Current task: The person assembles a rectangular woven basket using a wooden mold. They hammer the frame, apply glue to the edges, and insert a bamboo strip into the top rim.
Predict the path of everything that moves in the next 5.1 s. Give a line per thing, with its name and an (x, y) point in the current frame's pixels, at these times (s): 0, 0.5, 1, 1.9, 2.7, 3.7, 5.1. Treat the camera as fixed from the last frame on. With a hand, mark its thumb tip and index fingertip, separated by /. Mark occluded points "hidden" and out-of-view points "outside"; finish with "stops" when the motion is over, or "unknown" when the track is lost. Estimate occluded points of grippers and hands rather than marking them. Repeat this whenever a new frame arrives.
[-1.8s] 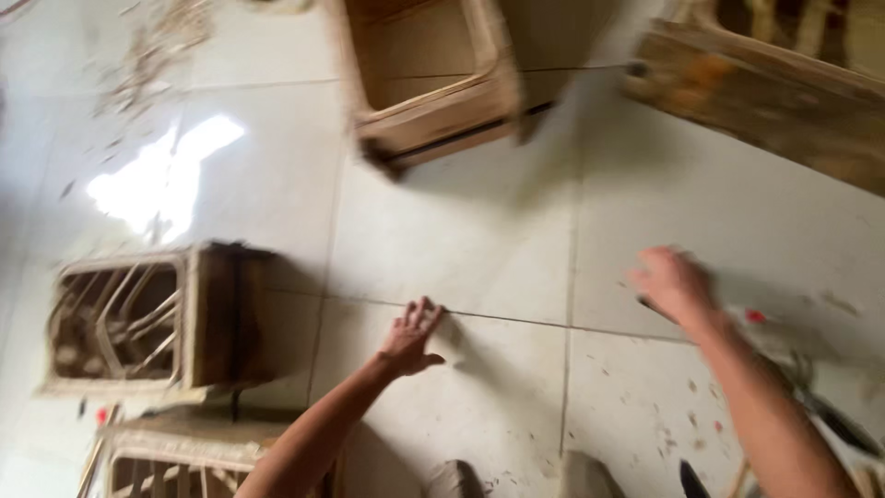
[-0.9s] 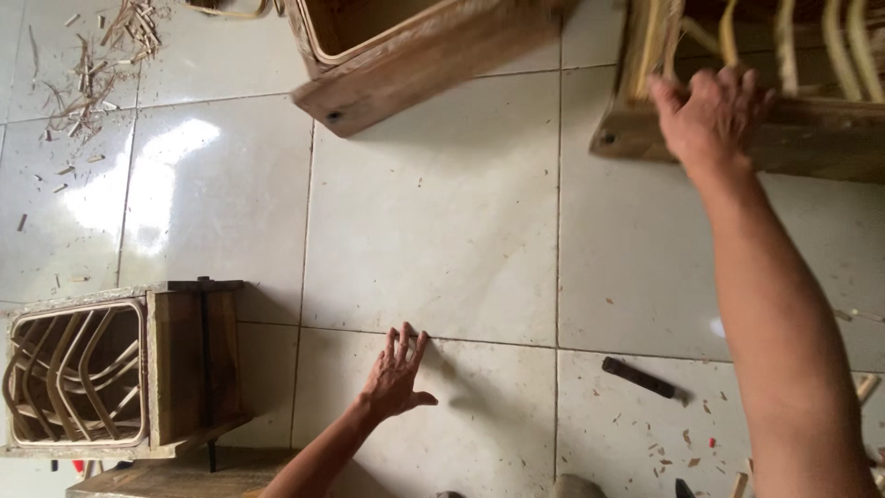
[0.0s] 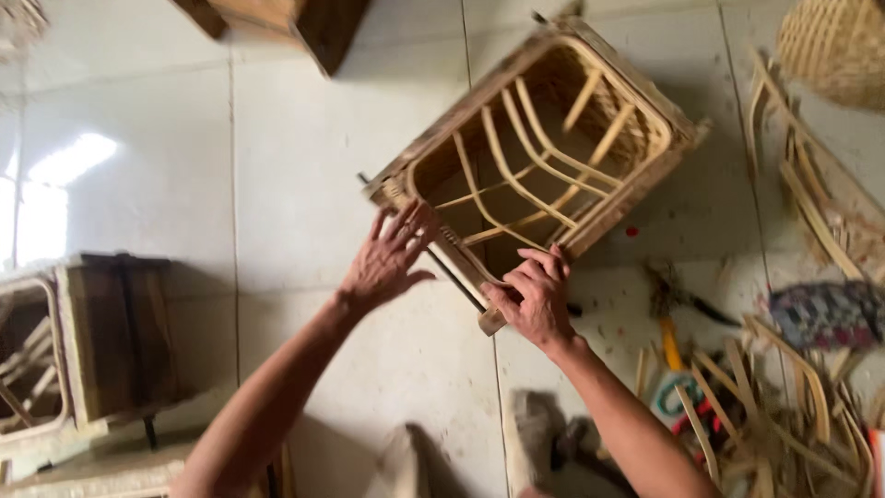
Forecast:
wooden mold with woven basket and bamboo braces: (532, 163) (478, 233) (483, 267) (452, 292) (457, 301) (464, 278) (457, 280)
hammer with dark handle: (588, 454) (588, 454) outside (639, 494) (509, 425) (362, 358) (357, 296)
left hand: (437, 276)/(439, 213) (433, 341)/(417, 302) (428, 411)/(414, 356) (424, 422)/(433, 396) (372, 392)/(363, 365) (364, 386)/(391, 362) (432, 421)/(422, 386)
right hand: (485, 286)/(505, 284) (507, 339)/(513, 323) outside outside/(600, 486) (535, 434)/(537, 417) (414, 360)/(407, 332) (414, 291)/(421, 289)

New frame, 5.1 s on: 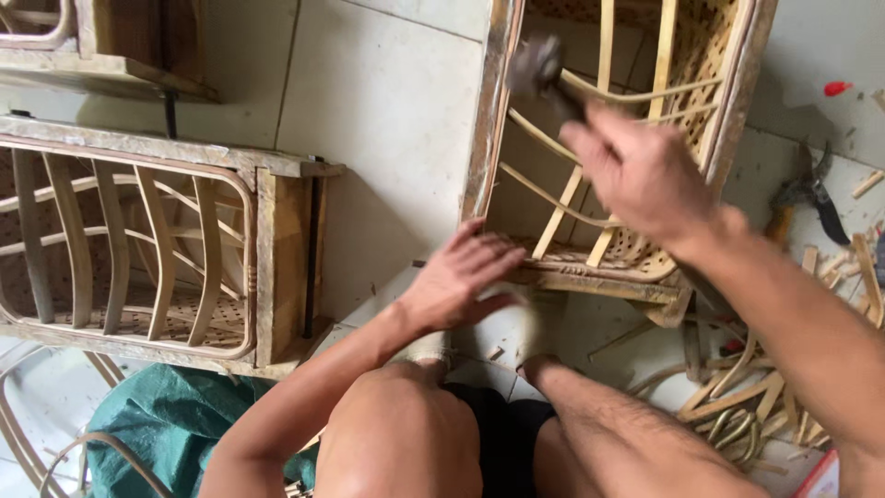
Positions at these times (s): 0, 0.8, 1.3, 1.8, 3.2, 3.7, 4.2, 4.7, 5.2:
wooden mold with woven basket and bamboo braces: (608, 138) (612, 123) (602, 120) (611, 126) (616, 142) (619, 151) (607, 112) stops
hammer with dark handle: (574, 111) outside (843, 78) (810, 112) (525, 286) (585, 310) (592, 368) (603, 342) (603, 342)
knife with dark blade: (699, 313) (699, 313) (699, 313) (699, 313) (699, 313) (699, 313) (699, 313) (699, 313) (681, 287)
left hand: (504, 288)/(515, 250) (515, 287)/(529, 247) (495, 284)/(541, 265) (499, 279)/(549, 266) (427, 181)/(464, 169) (482, 216)/(467, 173) (521, 270)/(522, 238) stops
right hand: (575, 131)/(570, 131) outside outside (798, 108)/(770, 107) (531, 308)/(522, 266) (581, 321)/(595, 289) (584, 376)/(601, 357) (601, 329)/(601, 331) (658, 275)/(668, 273)

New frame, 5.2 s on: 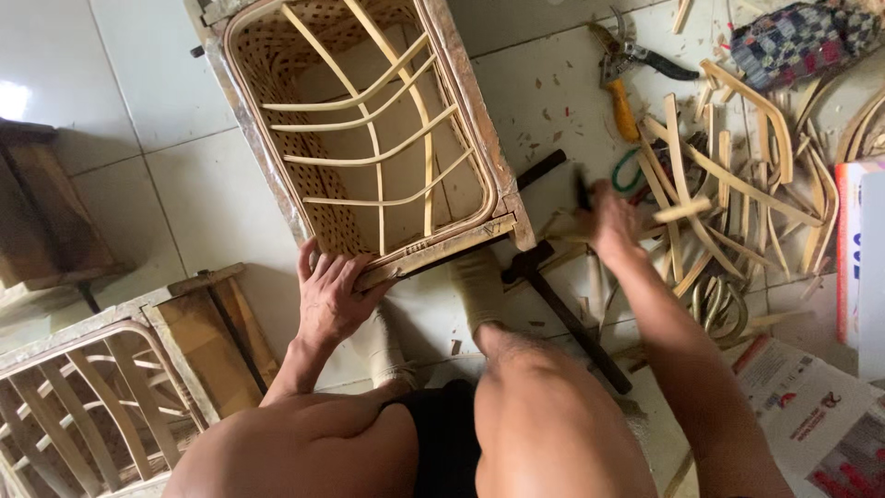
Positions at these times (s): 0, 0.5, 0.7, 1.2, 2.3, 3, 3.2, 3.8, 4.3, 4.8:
wooden mold with woven basket and bamboo braces: (362, 131) (365, 128) (360, 124) (351, 128) (370, 138) (385, 126) (385, 126) (391, 126) (383, 119) (391, 120)
red-handled pliers: (646, 202) (646, 202) (646, 202) (646, 202) (672, 175) (711, 189) (704, 159) (246, 62) (242, 63) (247, 53)
knife with dark blade: (586, 208) (620, 168) (636, 150) stops
left hand: (389, 282)/(370, 258) (388, 281)/(370, 256) (390, 282)/(371, 257) (391, 278)/(369, 256) (397, 283)/(380, 262) (286, 236)/(277, 217) (265, 195)/(275, 181) (268, 96)/(269, 83) (262, 94)/(258, 78) (282, 79)/(241, 67)
right hand: (581, 207)/(591, 199) (656, 147)/(686, 121) (573, 192)/(562, 199) (628, 231)/(638, 225) (641, 193)/(698, 170) (754, 177)/(724, 183) (757, 150)/(720, 148) (356, 88)/(354, 83) (332, 80)/(342, 83) (325, 84)/(326, 82)

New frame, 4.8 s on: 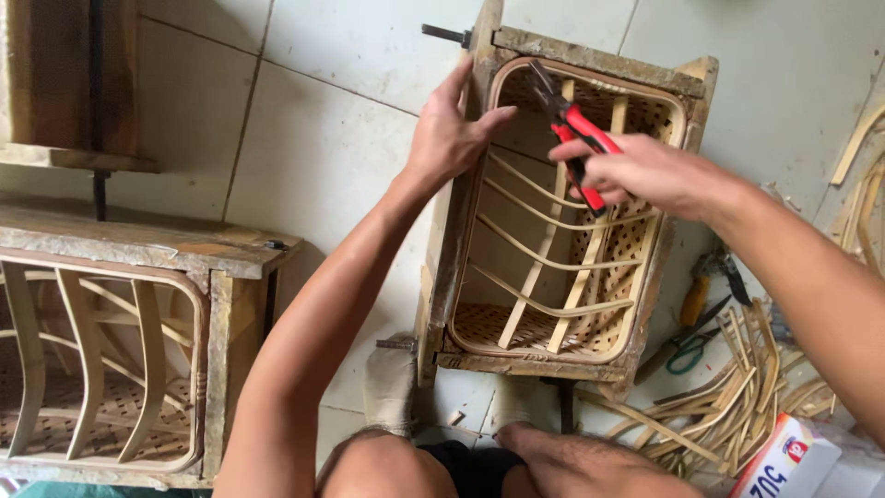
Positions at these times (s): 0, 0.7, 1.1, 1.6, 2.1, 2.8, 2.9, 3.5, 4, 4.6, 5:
wooden mold with woven basket and bamboo braces: (564, 214) (562, 215) (567, 229) (565, 227) (562, 230) (559, 230) (559, 230) (605, 229) (597, 223) (594, 218) (586, 221)
red-handled pliers: (570, 127) (611, 166) (608, 160) (613, 156) (680, 209) (643, 204) stops
left hand: (508, 113)/(465, 57) (499, 106)/(469, 34) (544, 75)/(558, 39) (549, 78)/(557, 43) (569, 93)/(581, 68) (577, 110)/(626, 81) (577, 108)/(628, 85) (554, 78)/(579, 59) (552, 97)/(590, 73) (469, 153)/(458, 116) (451, 235)/(450, 207)
right hand: (581, 182)/(551, 153) (610, 196)/(577, 188) (604, 198)/(579, 183) (609, 191)/(583, 192) (679, 237)/(667, 260) (597, 115)/(584, 131) (598, 118)/(591, 122) (606, 142)/(599, 153) (565, 111)/(559, 122) (722, 159)/(734, 137) (699, 279)/(685, 257)

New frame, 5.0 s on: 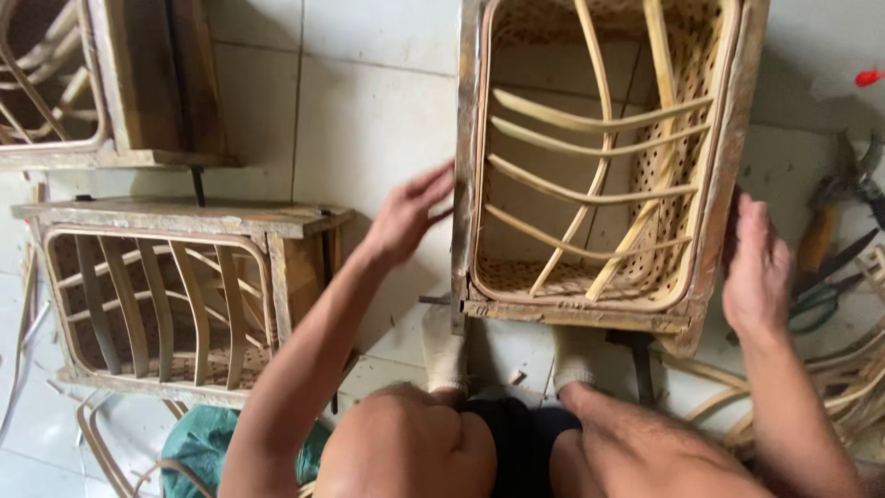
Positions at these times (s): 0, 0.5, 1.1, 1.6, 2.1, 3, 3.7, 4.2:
wooden mold with woven basket and bamboo braces: (602, 152) (578, 168) (578, 188) (587, 178) (587, 158) (556, 150) (567, 165) (577, 170)
hammer with dark handle: (642, 368) (627, 365) (682, 377) (572, 328) (513, 213) (829, 128) (708, 332) (656, 354)
left hand: (448, 179)/(456, 157) (463, 322)/(503, 295) (479, 320)/(492, 290) (450, 282)/(447, 244) (426, 273)/(444, 249) (483, 317)/(501, 282) (470, 314)/(520, 300) (487, 308)/(493, 269)
right hand: (760, 208)/(750, 188) (587, 484)/(599, 454) (669, 405)/(677, 386) (574, 361)/(568, 322) (503, 249)/(492, 212) (817, 151)/(792, 142) (701, 362)/(720, 327) (664, 384)/(679, 346)

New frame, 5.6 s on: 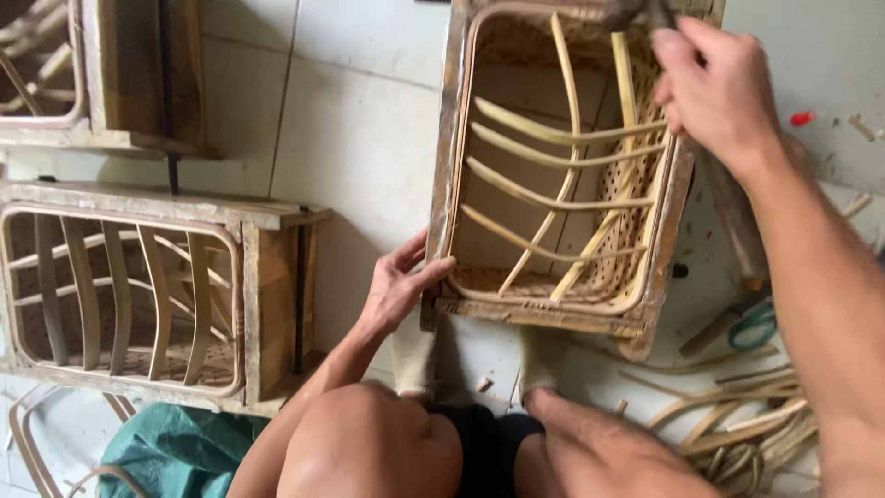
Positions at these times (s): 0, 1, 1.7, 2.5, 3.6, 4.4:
wooden mold with woven basket and bamboo braces: (560, 166) (545, 147) (585, 153) (571, 159) (561, 156) (553, 182)
hammer with dark handle: (671, 41) (621, 379) stops
red-handled pliers: (710, 162) (710, 162) (729, 139) (470, 277) (464, 264) (690, 348)
left hand: (446, 267)/(434, 228) (444, 270)/(436, 233) (456, 268)/(453, 235) (444, 253)/(437, 222) (446, 238)/(437, 214) (529, 45)/outside
right hand: (663, 42)/(655, 55) (688, 318)/(673, 295) (684, 172)/(703, 140) (536, 299)/(530, 279) (531, 282)/(546, 282) (613, 379)/(647, 373)

